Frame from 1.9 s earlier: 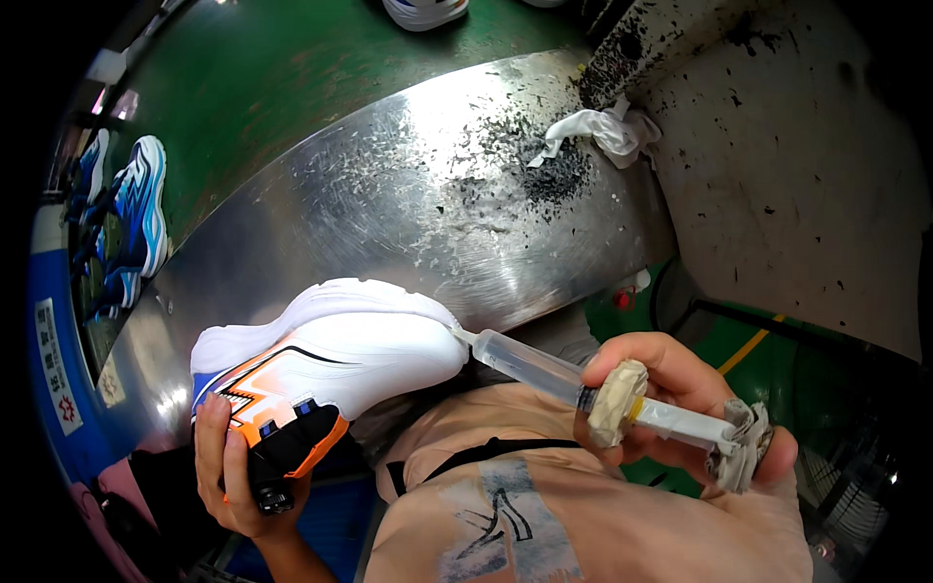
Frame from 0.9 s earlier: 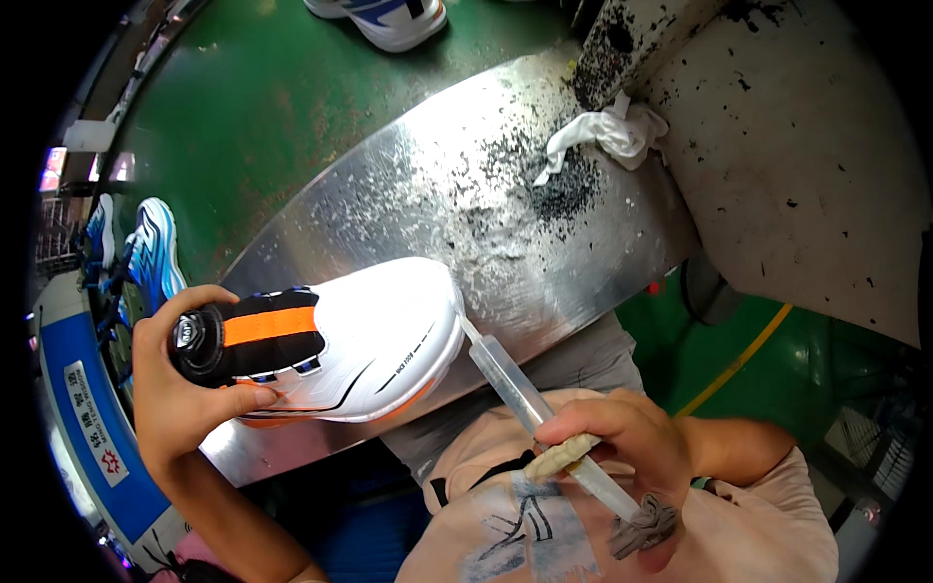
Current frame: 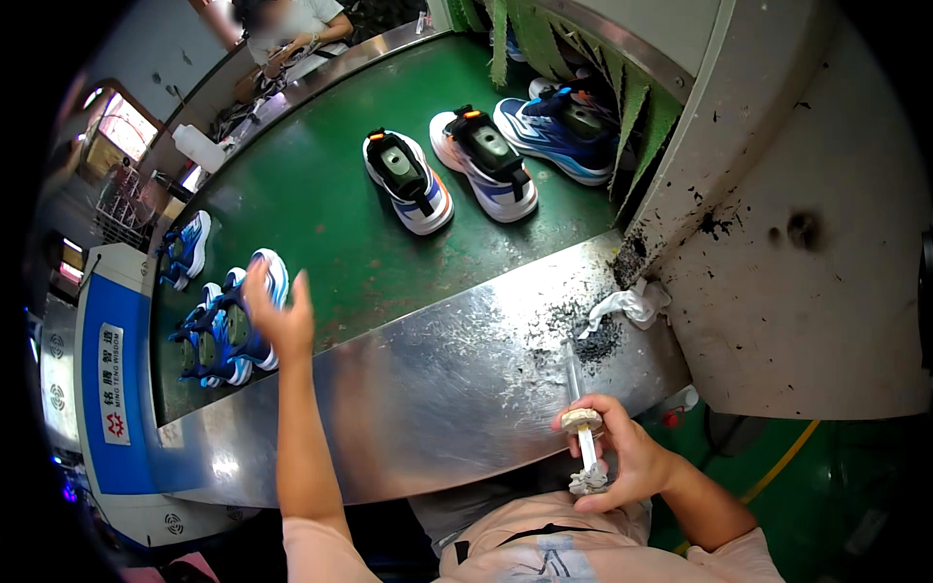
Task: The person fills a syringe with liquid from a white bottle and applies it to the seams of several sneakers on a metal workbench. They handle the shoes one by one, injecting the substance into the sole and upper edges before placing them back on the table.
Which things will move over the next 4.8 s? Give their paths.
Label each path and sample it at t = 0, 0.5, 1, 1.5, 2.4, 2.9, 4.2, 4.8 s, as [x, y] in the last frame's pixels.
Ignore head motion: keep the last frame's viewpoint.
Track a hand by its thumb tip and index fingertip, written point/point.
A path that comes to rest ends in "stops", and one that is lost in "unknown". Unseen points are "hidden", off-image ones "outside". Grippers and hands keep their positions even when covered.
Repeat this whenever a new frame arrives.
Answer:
syringe with taped grips: [582, 418] [573, 430] [577, 431] [597, 435] [311, 464] [310, 473] [543, 508] [570, 466]
blue and white sneaker: [265, 299] [280, 337] [366, 440] [406, 491] [415, 485] [418, 476] [405, 483] [436, 463]
left hand: [303, 269]/[275, 252] [268, 348]/[264, 333] [345, 499]/[304, 434] [427, 525]/[435, 505] [459, 546]/[463, 532] [460, 553]/[459, 527] [435, 526]/[442, 516] [437, 504]/[416, 466]
right hand: [578, 507]/[575, 407] [564, 505]/[564, 402] [583, 509]/[575, 416] [592, 512]/[589, 415] [231, 419]/[305, 442] [209, 440]/[313, 449] [695, 515]/[531, 493] [669, 444]/[546, 461]

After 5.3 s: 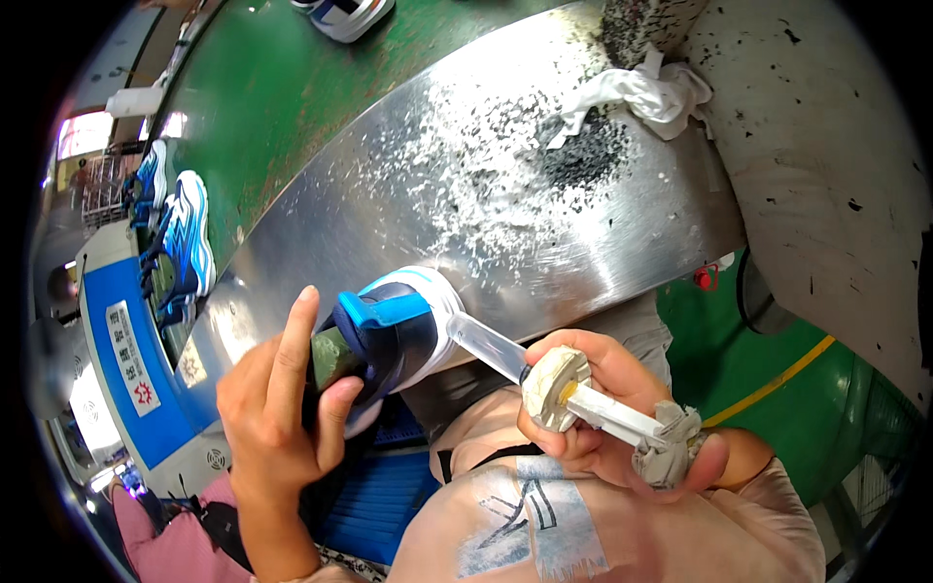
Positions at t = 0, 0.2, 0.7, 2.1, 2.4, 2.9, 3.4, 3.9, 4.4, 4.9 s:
syringe with taped grips: [551, 386] [558, 397] [513, 459] [339, 427] [423, 483] [600, 454] [562, 462] [539, 435] [590, 296] [553, 291]
blue and white sneaker: [382, 343] [396, 348] [402, 379] [395, 398] [395, 403] [373, 396] [365, 362] [341, 305] [228, 135] [312, 6]
left hand: [355, 380]/[307, 292] [355, 358]/[307, 287] [345, 313]/[314, 293] [395, 458]/[367, 471] [395, 449]/[360, 468] [364, 435]/[308, 443] [344, 410]/[274, 390] [310, 353]/[261, 261] [219, 157]/[198, 129] [285, 33]/[258, 31]
right hand: [756, 445]/[510, 348] [738, 497]/[517, 351] [521, 520]/[510, 412] [102, 486]/[395, 390] unknown

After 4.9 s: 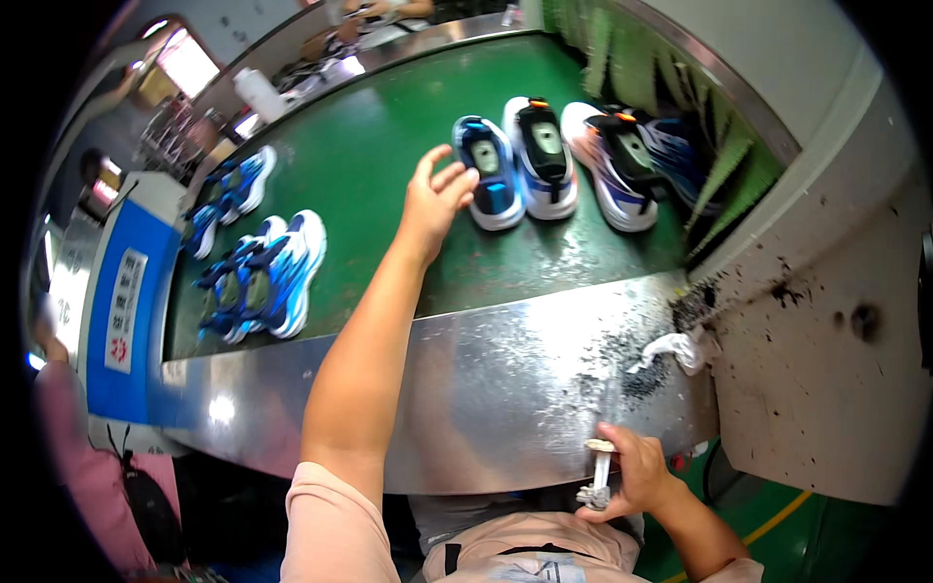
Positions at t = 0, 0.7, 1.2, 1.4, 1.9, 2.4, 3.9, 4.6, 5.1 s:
syringe with taped grips: [601, 452] [600, 442] [656, 454] [632, 461] [620, 458] [472, 474] [428, 493] [545, 540] [582, 501]
blue and white sneaker: [287, 274] [323, 324] [404, 433] [412, 433] [407, 483] [404, 482] [402, 471] [404, 483] [435, 472]
left hand: [464, 184]/[436, 158] [305, 344]/[293, 325] [365, 495]/[334, 412] [407, 464]/[424, 411] [431, 529]/[426, 503] [439, 540]/[444, 529] [437, 547]/[444, 539] [425, 532]/[431, 520] [436, 534]/[411, 484]
right hand: [570, 512]/[599, 428] [579, 502]/[598, 422] [651, 525]/[646, 426] [625, 526]/[626, 424] [597, 530]/[623, 434] [567, 576]/[451, 432] [479, 560]/[420, 475] outside/[536, 519] [719, 502]/[568, 482]

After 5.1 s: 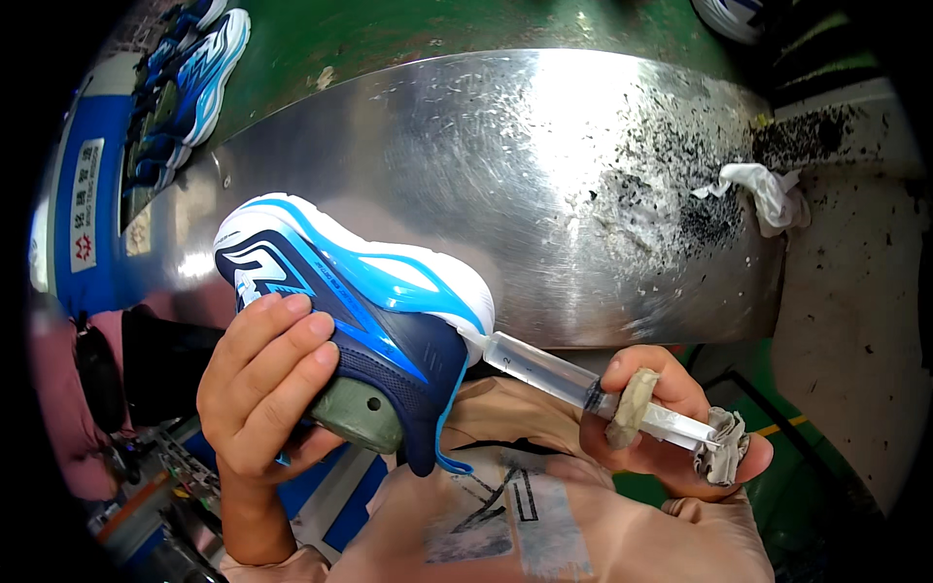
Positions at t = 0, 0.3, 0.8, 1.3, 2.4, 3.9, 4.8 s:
syringe with taped grips: [612, 404] [614, 399] [634, 391] [561, 448] [297, 356] [652, 475] [800, 346]
blue and white sneaker: [357, 321] [388, 304] [482, 296] [510, 358] [333, 356] [381, 330] [314, 161]
left hand: [360, 436]/[321, 342] [358, 383]/[328, 283] [408, 329]/[378, 203] [455, 260]/[380, 218] [362, 419]/[329, 433] [343, 385]/[272, 352] [266, 198]/[263, 131]
right hand: [798, 462]/[594, 364] [763, 438]/[559, 357] [698, 452]/[582, 342] [551, 493]/[561, 388] unknown

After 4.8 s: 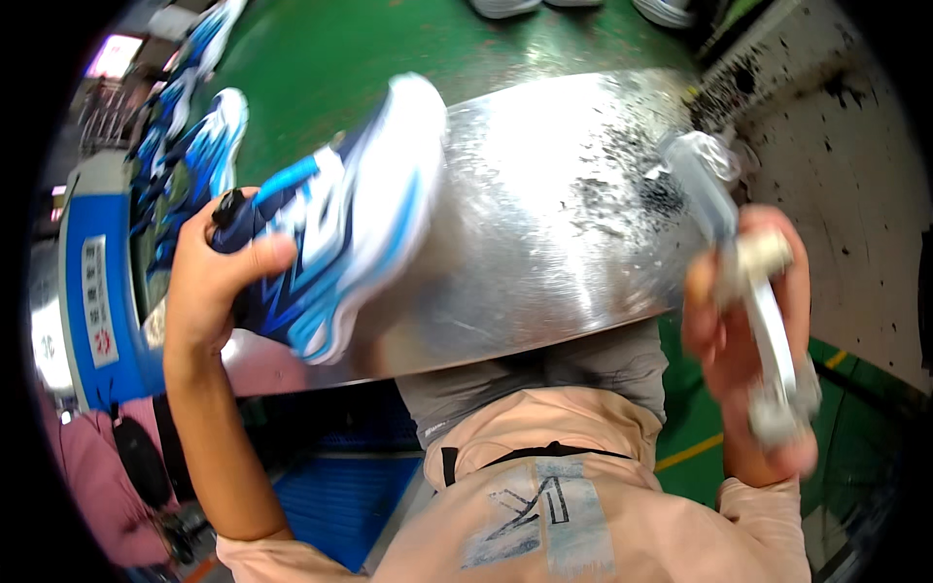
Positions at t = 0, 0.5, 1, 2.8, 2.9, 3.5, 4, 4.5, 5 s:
syringe with taped grips: [746, 262] [498, 211] [478, 204] [620, 267] [615, 267] [623, 270] [703, 304] [652, 297] [288, 339]
blue and white sneaker: [332, 226] [365, 259] [363, 264] outside stops
blue and white sneaker: [208, 150] [208, 150] [208, 150] [208, 150] [208, 150] [257, 204] [342, 294] [363, 377] [377, 362]
left hand: [296, 263]/[278, 210] [333, 251]/[282, 240] [331, 249]/[290, 238] [251, 114]/[211, 105] [212, 169]/[174, 180] [253, 244]/[228, 239] [324, 379]/[243, 268] [405, 423]/[415, 403] [437, 447]/[444, 428]
right hand: [741, 467]/[693, 206] [463, 295]/[495, 167] [450, 279]/[467, 168] [580, 358]/[608, 245] [580, 358]/[609, 244] [593, 374]/[615, 243] [728, 418]/[676, 259] [630, 406]/[645, 257] unknown

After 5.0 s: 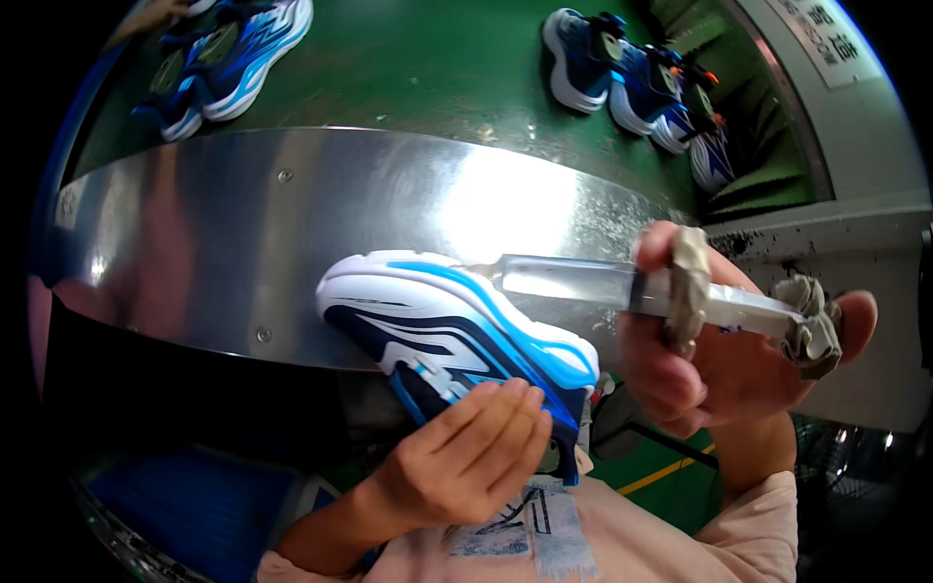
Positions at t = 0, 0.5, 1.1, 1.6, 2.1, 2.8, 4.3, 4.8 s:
syringe with taped grips: [659, 291] [434, 250] [513, 278] [612, 374] [630, 418] [659, 400] [636, 441] [604, 306]
blue and white sneaker: [464, 350] [464, 346] [457, 343] [446, 341] [455, 351] [539, 346] [623, 359] [510, 366]
left hand: [521, 440]/[536, 421] [537, 460]/[542, 430] [526, 454]/[535, 429] [512, 442]/[528, 427] [502, 435]/[517, 421] [549, 421]/[517, 380] [626, 278]/[573, 297] [509, 416]/[541, 383]
right hand: [878, 278]/[622, 228] [715, 67]/[400, 215] [881, 221]/[480, 246] [783, 384]/[574, 351] [792, 408]/[606, 407] [763, 406]/[650, 385] [657, 539]/[617, 407] [698, 281]/[605, 293]

